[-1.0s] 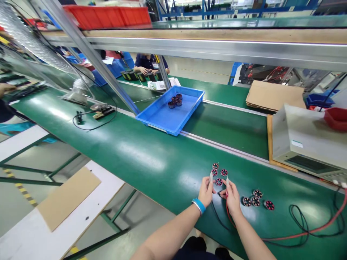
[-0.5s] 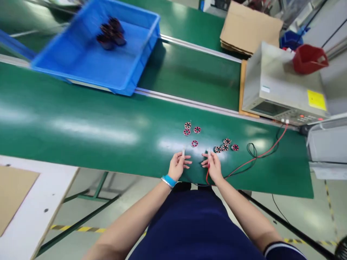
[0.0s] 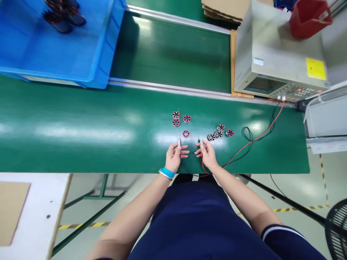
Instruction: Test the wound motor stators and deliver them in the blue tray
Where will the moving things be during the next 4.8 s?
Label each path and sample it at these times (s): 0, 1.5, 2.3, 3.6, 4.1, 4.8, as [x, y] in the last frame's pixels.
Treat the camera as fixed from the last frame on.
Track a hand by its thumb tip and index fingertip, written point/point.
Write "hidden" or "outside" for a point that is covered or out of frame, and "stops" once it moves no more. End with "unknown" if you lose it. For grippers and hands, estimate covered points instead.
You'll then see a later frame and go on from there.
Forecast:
test clip with red lead: [201, 144] [197, 141] [194, 138] [191, 137] [191, 135] [201, 127]
right hand: [201, 144]/[200, 142] [197, 144]/[197, 140] [192, 141]/[192, 135] [190, 140]/[190, 134] [190, 138]/[190, 132] [200, 128]/[202, 128]

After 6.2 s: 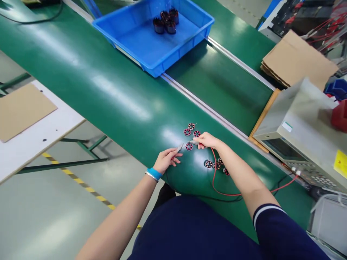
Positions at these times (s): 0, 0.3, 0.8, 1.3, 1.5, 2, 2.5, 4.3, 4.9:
test clip with black lead: [179, 149] [179, 149] [179, 149] [179, 149] [179, 149] [178, 149] [193, 158] hidden [187, 136]
test clip with red lead: [196, 141] [194, 141] [194, 142] [194, 142] [194, 142] [199, 147] [213, 169] [197, 154] [200, 155]
red wound stator: [189, 146] [189, 146] [189, 146] [189, 146] [189, 146] [189, 146] [208, 164] stops
red wound stator: [197, 134] [197, 134] [197, 134] [197, 134] [197, 134] [197, 134] [197, 134] hidden [193, 148]
left hand: [178, 151]/[180, 151] [178, 152]/[179, 151] [178, 152]/[179, 151] [178, 152]/[179, 151] [178, 152]/[179, 151] [176, 152]/[177, 151] [195, 159]/[192, 157] unknown
right hand: [191, 139]/[198, 148] [190, 139]/[197, 147] [190, 139]/[196, 147] [190, 139]/[196, 147] [192, 139]/[197, 147] [197, 146]/[202, 153] [215, 167]/[210, 172] [195, 153]/[198, 149] [197, 153]/[200, 150]

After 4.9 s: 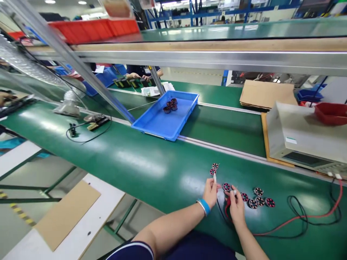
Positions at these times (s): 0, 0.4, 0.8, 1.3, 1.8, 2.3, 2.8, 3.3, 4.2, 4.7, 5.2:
test clip with black lead: [215, 178] [214, 194] [216, 195] [219, 196] [218, 196] [215, 192] stops
test clip with red lead: [234, 192] [235, 208] [233, 207] [231, 204] [231, 205] [230, 197] [226, 195] [227, 195] [227, 190] stops
left hand: [216, 181]/[215, 182] [217, 194]/[215, 196] [218, 197]/[215, 196] [222, 198]/[218, 198] [220, 197]/[217, 198] [217, 194]/[215, 195] stops
right hand: [231, 192]/[231, 187] [231, 203]/[231, 206] [230, 202]/[230, 208] [229, 205]/[229, 210] [229, 205]/[228, 210] [226, 198]/[229, 203] [225, 196]/[229, 199] [224, 196]/[229, 198] [226, 187]/[226, 195] stops

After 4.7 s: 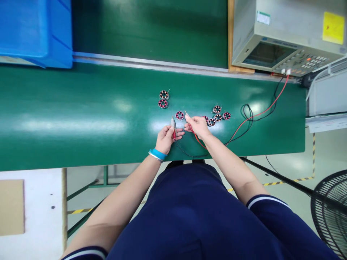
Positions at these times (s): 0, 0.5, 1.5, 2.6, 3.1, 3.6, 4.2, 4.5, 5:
test clip with black lead: [173, 124] [174, 124] [174, 123] [174, 124] [171, 122] [160, 111] [164, 121] stops
test clip with red lead: [188, 118] [187, 118] [185, 116] [191, 123] [195, 131] [179, 106] [190, 116] stops
red wound stator: [163, 104] [163, 104] [163, 104] [163, 104] [163, 104] [168, 109] [166, 114] stops
left hand: [175, 126]/[175, 128] [175, 126]/[175, 128] [175, 126]/[175, 128] [177, 127]/[176, 128] [175, 123]/[172, 124] [161, 114]/[161, 114] [164, 120]/[166, 124] [164, 118]/[166, 123] [164, 117]/[168, 122]
right hand: [184, 115]/[186, 123] [183, 115]/[186, 123] [180, 116]/[186, 122] [188, 123]/[193, 129] [192, 132]/[194, 134] [176, 105]/[177, 109] [188, 114]/[189, 119] stops

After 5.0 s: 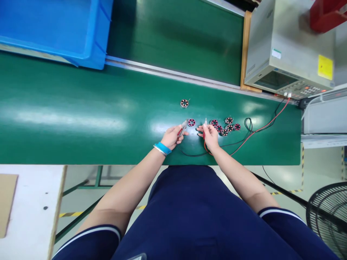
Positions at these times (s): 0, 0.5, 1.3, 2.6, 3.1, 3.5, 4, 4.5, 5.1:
test clip with red lead: [205, 125] [206, 125] [205, 125] [196, 126] [197, 121] [197, 122] [197, 122] [197, 122] [195, 125]
right hand: [204, 124]/[203, 129] [204, 124]/[203, 128] [203, 125]/[202, 129] [194, 124]/[196, 130] [196, 120]/[197, 126] [194, 119]/[196, 125] [194, 118]/[195, 124] [194, 118]/[195, 124] [193, 126]/[195, 129]

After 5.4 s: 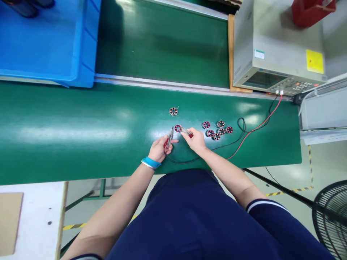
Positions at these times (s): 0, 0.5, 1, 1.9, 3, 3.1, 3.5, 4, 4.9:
test clip with black lead: [170, 136] [170, 136] [170, 136] [190, 136] [178, 127] stops
test clip with red lead: [185, 131] [184, 131] [187, 130] [198, 140] [191, 133] [190, 133] [190, 134] [190, 135] [196, 131]
red wound stator: [178, 129] [178, 129] [178, 129] [203, 137] [206, 137] stops
left hand: [169, 135]/[173, 137] [169, 135]/[173, 137] [169, 135]/[173, 137] [192, 136]/[190, 138] [179, 130]/[179, 130] stops
right hand: [182, 133]/[185, 134] [181, 132]/[185, 133] [184, 130]/[188, 134] [194, 143]/[196, 142] [190, 135]/[190, 136] [189, 136]/[189, 136] [188, 137]/[189, 137] [188, 136]/[189, 136] [194, 130]/[195, 136]

